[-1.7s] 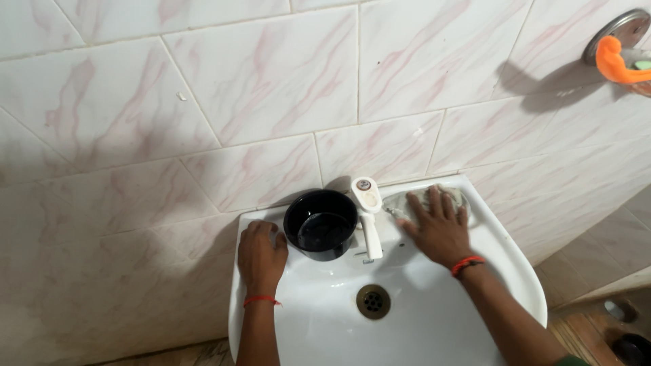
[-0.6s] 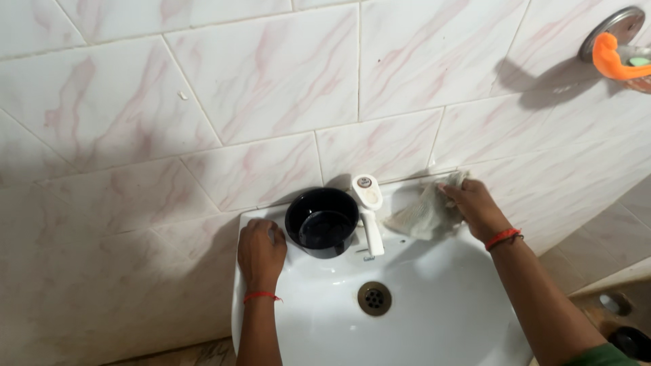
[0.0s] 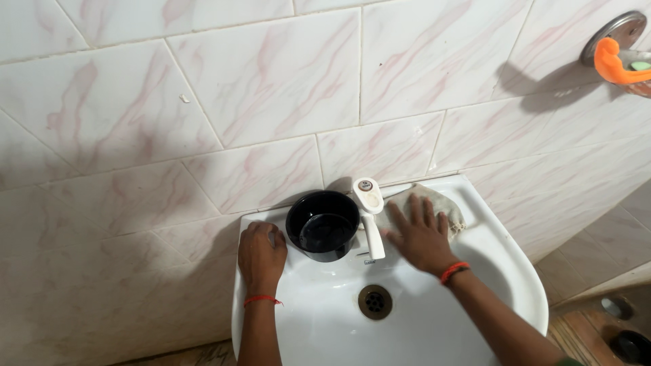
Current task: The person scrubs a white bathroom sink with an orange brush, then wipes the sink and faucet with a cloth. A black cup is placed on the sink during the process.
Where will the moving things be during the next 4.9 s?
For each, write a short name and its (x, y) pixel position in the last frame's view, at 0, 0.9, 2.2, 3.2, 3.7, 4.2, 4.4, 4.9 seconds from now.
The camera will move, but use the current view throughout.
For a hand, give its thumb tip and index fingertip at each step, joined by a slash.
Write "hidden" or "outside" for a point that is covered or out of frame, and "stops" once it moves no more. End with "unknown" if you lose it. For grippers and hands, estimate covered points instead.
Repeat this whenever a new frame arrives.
grey-white cloth: (427, 208) (423, 207) (417, 207) (422, 211) (436, 205) (408, 215) (429, 208) (404, 193)
right hand: (388, 231)/(397, 199) (391, 236)/(402, 200) (388, 246)/(393, 209) (402, 249)/(411, 208) (409, 234)/(425, 202) (371, 268)/(378, 219) (396, 236)/(410, 200) (417, 197)/(400, 181)

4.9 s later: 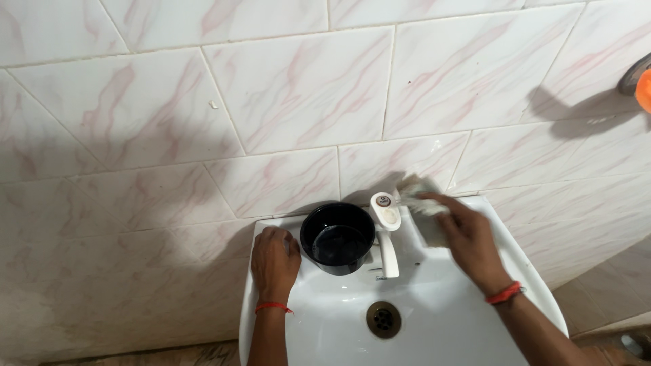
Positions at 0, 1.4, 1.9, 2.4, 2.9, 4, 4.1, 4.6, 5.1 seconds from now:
grey-white cloth: (425, 208) (390, 216) (394, 231) (424, 241) (381, 213) (413, 223) (429, 213) (424, 220) (436, 227)
right hand: (439, 214)/(422, 195) (401, 231)/(386, 213) (399, 240)/(384, 213) (445, 215)/(432, 204) (386, 223)/(377, 195) (425, 200)/(415, 195) (450, 192)/(440, 182) (400, 258)/(403, 221) (396, 288)/(402, 230)

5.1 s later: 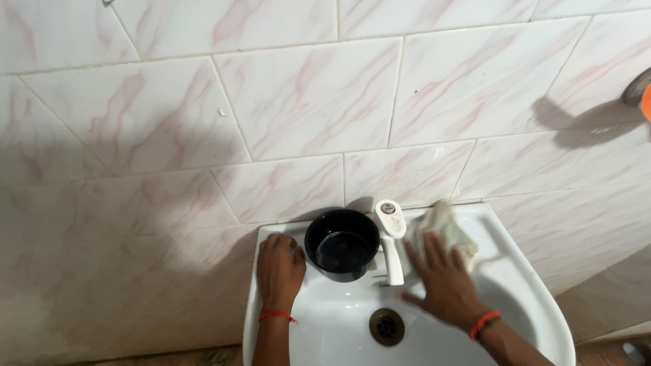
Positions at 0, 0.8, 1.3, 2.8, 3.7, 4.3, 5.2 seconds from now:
grey-white cloth: (440, 236) (433, 235) (445, 234) (454, 220) (438, 231) (450, 225) (430, 246)
right hand: (400, 297)/(406, 238) (420, 283)/(429, 224) (413, 293)/(433, 230) (488, 205)/(473, 216) (430, 266)/(439, 223) (419, 280)/(438, 226) (436, 239)/(442, 249)

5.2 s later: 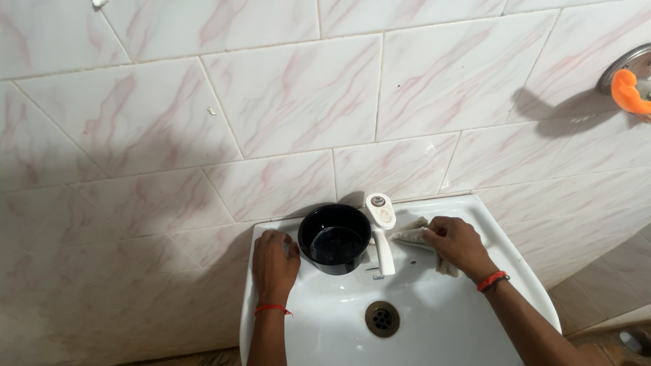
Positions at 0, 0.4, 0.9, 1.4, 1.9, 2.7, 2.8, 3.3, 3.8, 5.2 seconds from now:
grey-white cloth: (421, 239) (446, 242) (468, 223) (455, 233) (492, 189) (435, 233) (428, 232) (432, 230) (442, 221) (442, 220)
right hand: (426, 232)/(433, 242) (458, 224)/(461, 229) (465, 194)/(466, 199) (460, 198)/(464, 201) (513, 144)/(515, 147) (396, 263)/(401, 226) (394, 277)/(394, 233) (406, 270)/(410, 223) (404, 257)/(415, 217) (416, 252)/(414, 219)

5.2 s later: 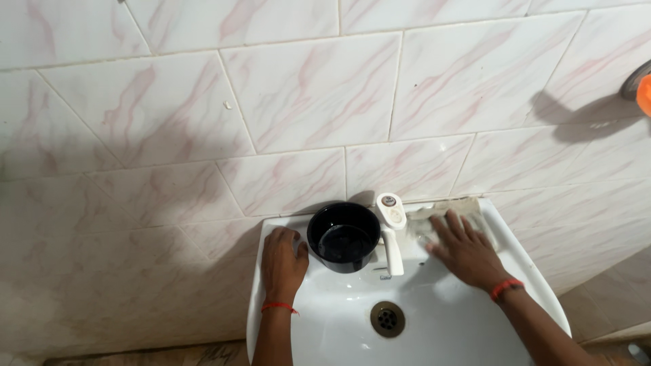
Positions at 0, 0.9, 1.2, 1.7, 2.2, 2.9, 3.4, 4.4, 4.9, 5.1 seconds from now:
grey-white cloth: (450, 222) (459, 220) (427, 225) (429, 222) (448, 220) (432, 226) (450, 220) (431, 224) (460, 219) (448, 227)
right hand: (422, 253)/(421, 220) (429, 244)/(445, 215) (400, 273)/(406, 229) (412, 269)/(418, 223) (419, 253)/(433, 216) (421, 266)/(426, 223) (423, 256)/(432, 218) (406, 270)/(410, 226) (432, 263)/(445, 214) (441, 258)/(438, 239)

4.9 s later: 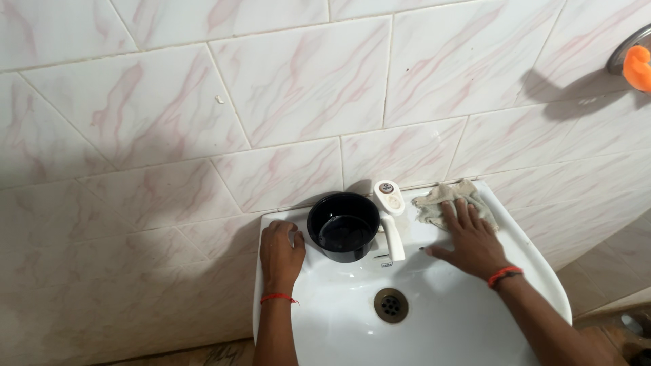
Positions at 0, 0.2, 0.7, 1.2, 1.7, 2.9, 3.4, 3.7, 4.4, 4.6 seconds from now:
grey-white cloth: (455, 206) (443, 215) (435, 209) (431, 219) (430, 225) (417, 225) (433, 223) (482, 189) (425, 218) (447, 210)
right hand: (429, 251)/(440, 202) (438, 246)/(433, 228) (468, 209)/(472, 200) (426, 248)/(425, 205) (454, 219)/(463, 209) (414, 249)/(416, 221) (461, 198)/(457, 201) (495, 166)/(496, 157) (388, 265)/(393, 219) (409, 237)/(424, 206)

